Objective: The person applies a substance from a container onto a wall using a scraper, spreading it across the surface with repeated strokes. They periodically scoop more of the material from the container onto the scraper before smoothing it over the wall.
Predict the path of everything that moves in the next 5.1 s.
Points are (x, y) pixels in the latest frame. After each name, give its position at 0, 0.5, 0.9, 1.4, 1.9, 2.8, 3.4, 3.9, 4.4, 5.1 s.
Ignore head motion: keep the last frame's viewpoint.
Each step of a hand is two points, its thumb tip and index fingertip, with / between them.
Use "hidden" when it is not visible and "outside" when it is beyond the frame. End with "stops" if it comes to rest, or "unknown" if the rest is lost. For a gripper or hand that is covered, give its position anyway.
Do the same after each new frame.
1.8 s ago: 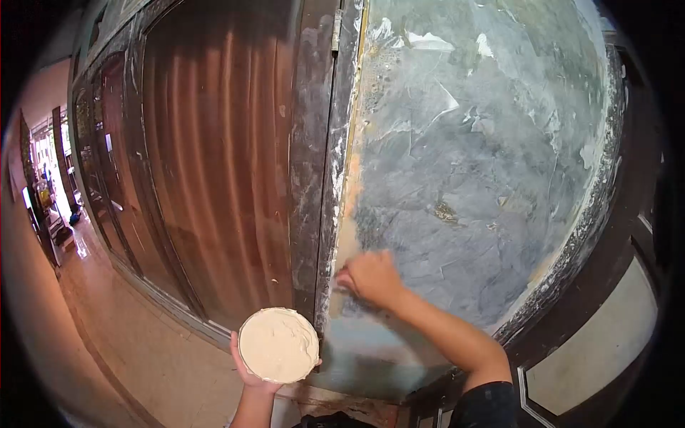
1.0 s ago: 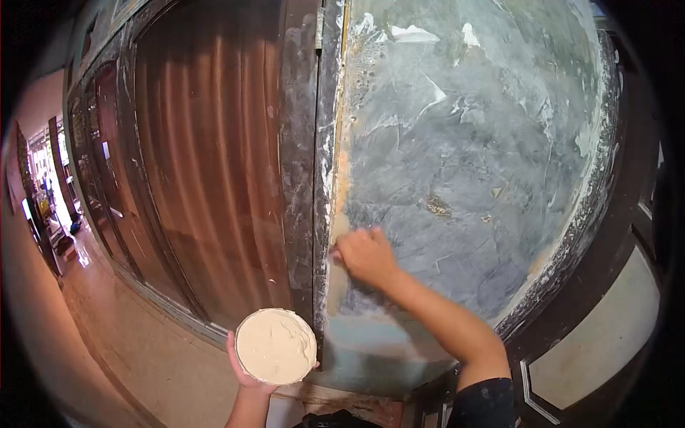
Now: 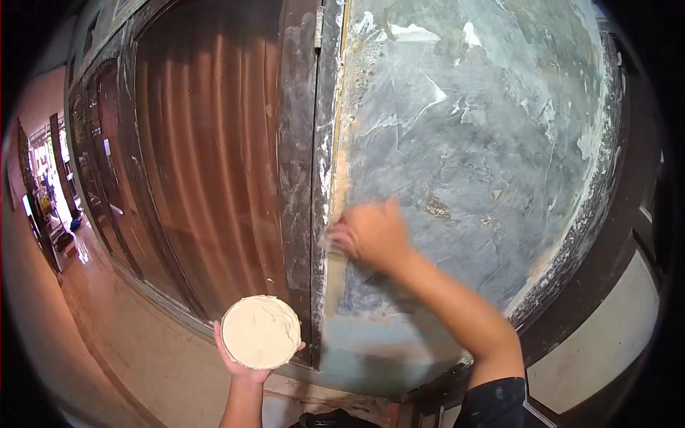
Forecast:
round tub of beige putty: (260, 333) (254, 338) (255, 341) (257, 340) (267, 334) (298, 310) (307, 320) (317, 326) (313, 332) (269, 319)
red plastic scraper: (336, 236) (380, 156) (345, 232) (328, 307) (399, 139) (381, 282) (387, 282) (384, 290) (364, 256) (357, 176)
left hand: (213, 321)/(257, 299) (208, 329)/(251, 306) (208, 330)/(250, 308) (209, 333)/(252, 309) (219, 320)/(269, 300) (242, 288)/(304, 269) (245, 295)/(317, 278) (257, 302)/(326, 284) (256, 311)/(306, 293) (219, 308)/(261, 284)
right hand: (332, 237)/(348, 226) (374, 149)/(397, 138) (342, 237)/(355, 226) (329, 307)/(332, 300) (395, 134)/(421, 119) (387, 327)/(374, 313) (395, 321)/(378, 308) (392, 315)/(371, 304) (378, 276)/(364, 266) (351, 170)/(367, 156)

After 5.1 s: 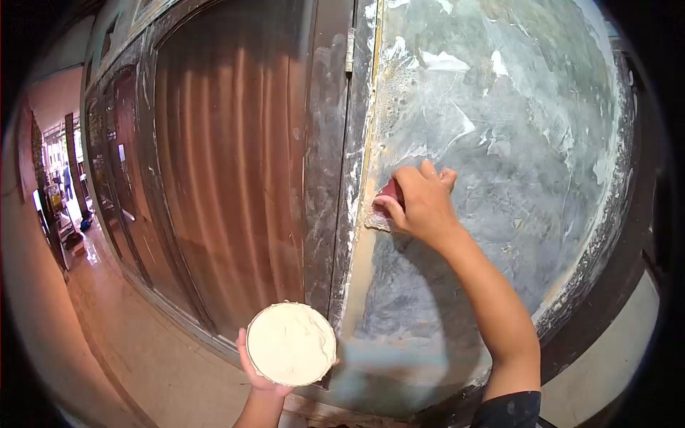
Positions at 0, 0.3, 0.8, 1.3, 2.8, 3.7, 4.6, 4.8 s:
round tub of beige putty: (291, 343) (288, 345) (272, 351) (265, 356) (258, 363) (260, 366) (264, 373) (267, 370)
red plastic scraper: (385, 205) (387, 206) (386, 195) (381, 210) (355, 307) (393, 190) (358, 282) (423, 159)
left hand: (240, 331)/(283, 308) (237, 329)/(284, 309) (222, 339)/(265, 319) (214, 343)/(261, 322) (207, 350)/(255, 328) (210, 356)/(248, 334) (211, 362)/(252, 339) (216, 359)/(263, 336)
right hand: (380, 199)/(396, 185) (381, 197)/(398, 184) (381, 190)/(400, 180) (375, 204)/(393, 197) (352, 300)/(364, 290) (391, 184)/(415, 171) (356, 278)/(369, 268) (420, 147)/(443, 141)

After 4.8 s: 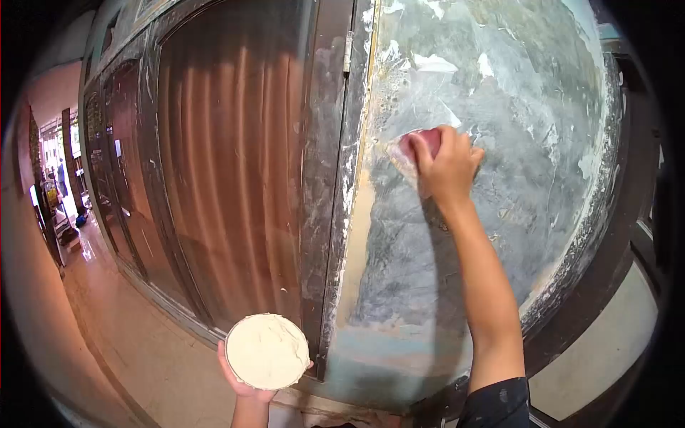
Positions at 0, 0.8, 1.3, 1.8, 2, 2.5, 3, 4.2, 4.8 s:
round tub of beige putty: (267, 351) (272, 353) (272, 351) (270, 351) (269, 353) (276, 355) (294, 356) (356, 350) (359, 347)
red plastic scraper: (413, 152) (347, 278) (376, 216) (407, 153) (346, 290) (363, 240) (421, 170) (411, 335) (408, 333)
left hand: (217, 341)/(262, 317) (221, 341)/(269, 320) (222, 337)/(271, 318) (221, 339)/(269, 318) (220, 342)/(268, 321) (229, 344)/(274, 322) (242, 342)/(293, 321) (312, 340)/(357, 320) (318, 330)/(359, 318)
right hand: (410, 141)/(432, 135) (346, 275)/(358, 265) (372, 208)/(389, 201) (408, 136)/(428, 134) (343, 288)/(353, 280) (359, 235)/(376, 226) (422, 154)/(442, 148) (427, 348)/(414, 342) (419, 349)/(409, 341)

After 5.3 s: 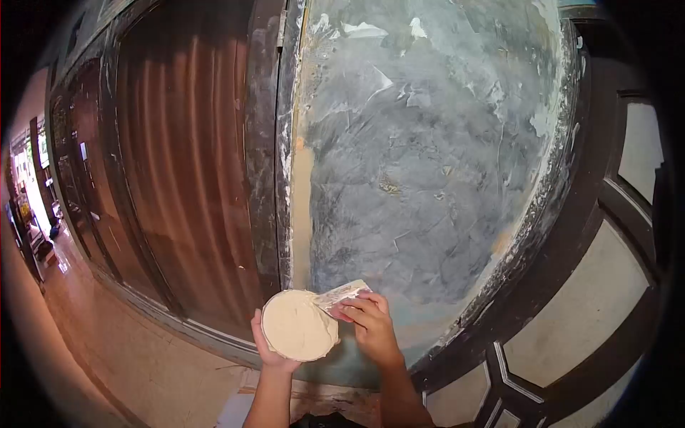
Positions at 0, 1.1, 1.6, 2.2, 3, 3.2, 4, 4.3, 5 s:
round tub of beige putty: (300, 325) (249, 329) (236, 323) (228, 322) (238, 319) (231, 321) (222, 320) (231, 321) (235, 318)
red plastic scraper: (341, 299) (341, 181) (313, 131) (301, 197) (342, 67) (298, 195) (316, 114) (297, 186) (297, 211)
left hand: (252, 311)/(290, 295) (205, 326)/(241, 301) (197, 321)/(224, 299) (190, 324)/(212, 300) (198, 321)/(224, 297) (194, 322)/(219, 300) (186, 323)/(208, 299) (191, 324)/(213, 300) (193, 322)/(216, 297)
right hand: (354, 316)/(341, 308) (342, 172)/(360, 162) (305, 128)/(330, 111) (293, 200)/(310, 180) (328, 61)/(355, 59) (288, 201)/(308, 184) (305, 113)/(329, 102) (290, 187)/(311, 171) (288, 209)/(308, 192)

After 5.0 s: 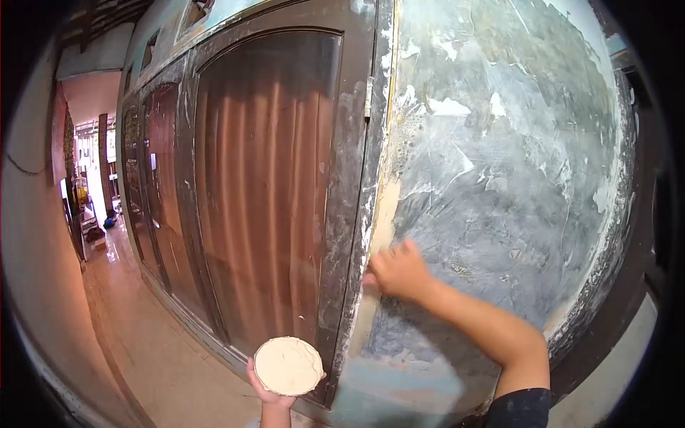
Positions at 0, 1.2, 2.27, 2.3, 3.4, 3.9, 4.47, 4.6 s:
round tub of beige putty: (288, 366) (284, 370) (316, 381) (317, 381) (328, 369) (336, 372) (332, 377) (325, 380)
red plastic scraper: (370, 281) (425, 151) (364, 362) (363, 367) (387, 379) (387, 376) (380, 368) (381, 362)
left hand: (246, 360)/(275, 343) (242, 365)/(272, 345) (273, 367)/(314, 353) (275, 367)/(315, 354) (289, 353)/(328, 345) (297, 353)/(336, 347) (292, 360)/(330, 351) (285, 364)/(324, 354)
right hand: (362, 278)/(383, 265) (415, 145)/(439, 140) (355, 338)/(355, 342) (354, 343)/(355, 349) (396, 394)/(384, 389) (393, 392)/(381, 387) (386, 384)/(377, 378) (388, 376)/(383, 369)

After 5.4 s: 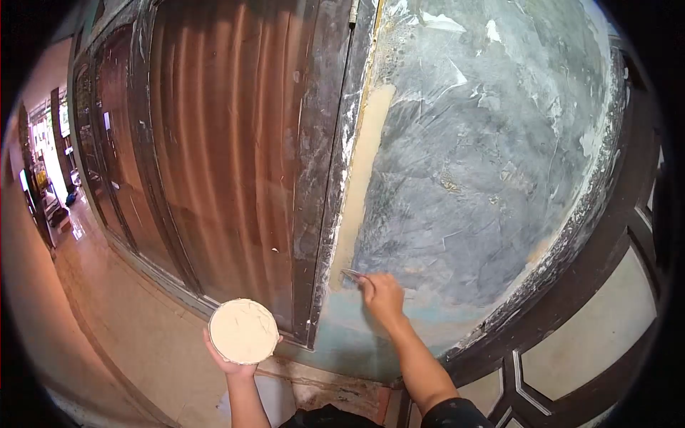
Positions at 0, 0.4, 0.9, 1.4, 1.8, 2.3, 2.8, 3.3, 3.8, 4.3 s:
round tub of beige putty: (243, 332) (244, 331) (254, 328) (254, 328) (250, 327) (248, 327) (259, 323) (253, 324) stops
red plastic scraper: (354, 276) (366, 261) (368, 247) (371, 240) (345, 290) (346, 290) (343, 303) (341, 303) (337, 302) (342, 299)
left hand: (203, 331)/(227, 307) (203, 329)/(230, 305) (211, 326)/(241, 302) (212, 325)/(241, 301) (206, 325)/(238, 299) (206, 325)/(232, 300) (218, 321)/(244, 299) (212, 323)/(239, 301) (204, 326)/(228, 303) (205, 325)/(227, 302)
right hand: (365, 279)/(367, 277) (373, 267)/(374, 266) (377, 253)/(379, 253) (381, 247)/(383, 244) (348, 292)/(350, 291) (348, 291)/(352, 291) (346, 304)/(347, 302) (344, 307)/(347, 302) (342, 303)/(345, 302) (346, 300)/(350, 300)

